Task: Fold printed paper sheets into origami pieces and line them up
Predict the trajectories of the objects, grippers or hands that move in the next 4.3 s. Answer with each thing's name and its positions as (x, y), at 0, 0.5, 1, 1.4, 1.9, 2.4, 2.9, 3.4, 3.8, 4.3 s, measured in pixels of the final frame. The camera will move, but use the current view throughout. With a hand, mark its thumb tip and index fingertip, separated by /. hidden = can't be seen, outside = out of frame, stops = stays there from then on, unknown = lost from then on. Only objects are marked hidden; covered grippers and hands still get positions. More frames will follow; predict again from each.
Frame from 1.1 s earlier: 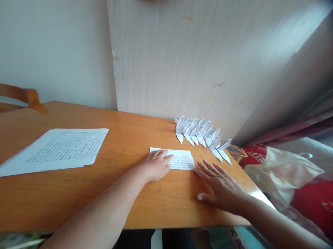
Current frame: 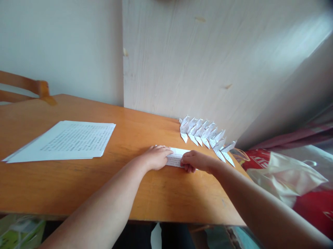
folded printed paper sheet: (177, 158) (174, 158) (173, 160) (172, 159) (171, 161) (171, 161) (171, 161) (171, 161) (172, 161) (174, 158)
left hand: (167, 157)/(174, 153) (164, 158)/(172, 153) (166, 160)/(173, 155) (166, 160)/(170, 154) (163, 161)/(167, 156) (164, 153)/(170, 151) (163, 147)/(167, 148) (165, 148)/(167, 149) (160, 159)/(167, 150) (157, 157)/(167, 149)
right hand: (183, 164)/(183, 167) (181, 165)/(183, 169) (171, 165)/(173, 169) (166, 165)/(167, 168) (158, 164)/(163, 166) (157, 163)/(158, 167) (155, 164)/(156, 167) (157, 160)/(156, 166) (160, 164)/(162, 167) (174, 166)/(179, 169)

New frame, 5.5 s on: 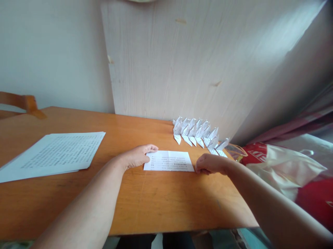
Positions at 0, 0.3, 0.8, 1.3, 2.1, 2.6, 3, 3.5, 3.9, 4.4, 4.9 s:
folded printed paper sheet: (169, 161) (169, 162) (171, 161) (171, 162) (170, 149) (165, 167) (165, 172) (163, 174) (162, 175) (160, 176) (159, 177)
left hand: (148, 163)/(159, 152) (150, 158)/(158, 149) (161, 167)/(163, 154) (162, 172)/(163, 156) (156, 142)/(157, 147) (155, 152)/(154, 153) (159, 166)/(162, 163) (159, 166)/(161, 163) (159, 165)/(165, 159) (160, 166)/(164, 165) (158, 166)/(163, 163)
right hand: (199, 171)/(203, 174) (193, 156)/(192, 160) (184, 157)/(179, 149) (182, 155)/(179, 150) (189, 140)/(183, 140) (180, 151)/(180, 154) (178, 153)/(178, 157) (179, 162)/(176, 162) (178, 171)/(174, 173) (178, 175)/(176, 179) (178, 175)/(175, 179)

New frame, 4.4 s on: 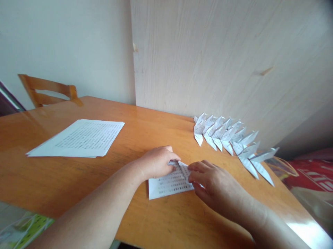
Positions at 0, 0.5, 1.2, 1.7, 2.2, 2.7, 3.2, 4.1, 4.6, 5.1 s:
left hand: (175, 168)/(180, 167) (173, 167)/(179, 164) (174, 168)/(180, 164) (174, 168)/(180, 164) (174, 168)/(179, 164) (174, 168)/(178, 159) (176, 168)/(179, 164) (180, 160)/(175, 156) (172, 156)/(174, 157) (173, 158)/(174, 157)
right hand: (197, 184)/(193, 188) (196, 184)/(193, 188) (194, 186)/(196, 193) (192, 188)/(195, 195) (191, 180)/(187, 176) (189, 179)/(183, 173) (189, 179)/(183, 176) (189, 179)/(185, 176) (189, 179)/(183, 173) (189, 179)/(181, 165)

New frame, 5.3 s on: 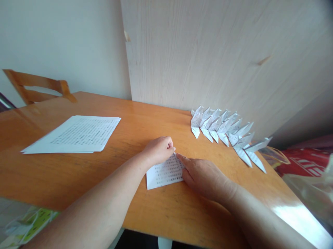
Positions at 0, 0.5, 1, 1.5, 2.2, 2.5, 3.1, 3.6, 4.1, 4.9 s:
left hand: (173, 149)/(171, 150) (174, 151)/(171, 149) (171, 150)/(171, 150) (175, 152)/(172, 149) (175, 152)/(172, 149) (175, 152)/(171, 149) (175, 151)/(171, 149) (175, 152)/(171, 149) (170, 151)/(174, 152) (173, 159)/(181, 160)
right hand: (185, 169)/(178, 158) (184, 169)/(178, 159) (184, 169)/(178, 158) (184, 169)/(179, 161) (183, 170)/(180, 168) (183, 170)/(179, 169) (185, 171)/(179, 166) (185, 171)/(179, 165) (186, 172)/(180, 166) (189, 173)/(181, 169)

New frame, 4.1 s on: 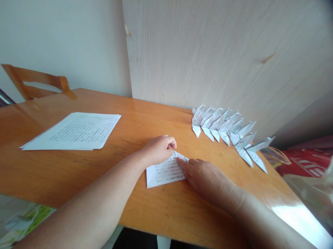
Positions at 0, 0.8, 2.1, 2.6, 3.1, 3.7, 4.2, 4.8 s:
folded printed paper sheet: (169, 170) (170, 172) (173, 173) (173, 174) (172, 174) (175, 173) stops
left hand: (170, 150)/(175, 150) (174, 157)/(182, 159) (180, 160)/(179, 157) (179, 158)/(180, 152) (180, 159)/(176, 147) (181, 160)/(180, 147) (182, 160)/(184, 147) (183, 163)/(178, 160)
right hand: (186, 171)/(180, 165) (189, 172)/(181, 167) (193, 167)/(187, 163) (191, 168)/(182, 161) (189, 168)/(178, 156) (191, 167)/(176, 153) (192, 167)/(179, 156) (199, 173)/(185, 162)

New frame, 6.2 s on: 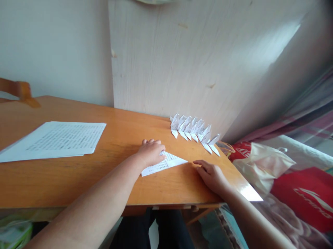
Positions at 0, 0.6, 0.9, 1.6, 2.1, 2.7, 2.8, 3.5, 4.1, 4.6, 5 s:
folded printed paper sheet: (164, 163) (160, 169) (164, 172) (166, 225) outside outside outside outside (157, 240) (162, 245) (161, 240)
left hand: (166, 157)/(164, 153) (167, 162)/(159, 155) (165, 164)/(163, 157) (172, 210)/(175, 192) (178, 217)/(171, 222) (184, 227)/(177, 236) (181, 227)/(174, 232) (147, 226)/(136, 227) (160, 203)/(150, 205) (155, 204)/(155, 220) (158, 205)/(151, 206)
right hand: (198, 168)/(193, 164) (197, 168)/(193, 165) (198, 167)/(194, 165) (194, 205)/(188, 208) (196, 223)/(187, 223) (192, 227)/(185, 230) (194, 226)/(187, 231) (214, 220)/(208, 223) (197, 234)/(177, 223) (191, 228)/(181, 220) (191, 231)/(184, 228)

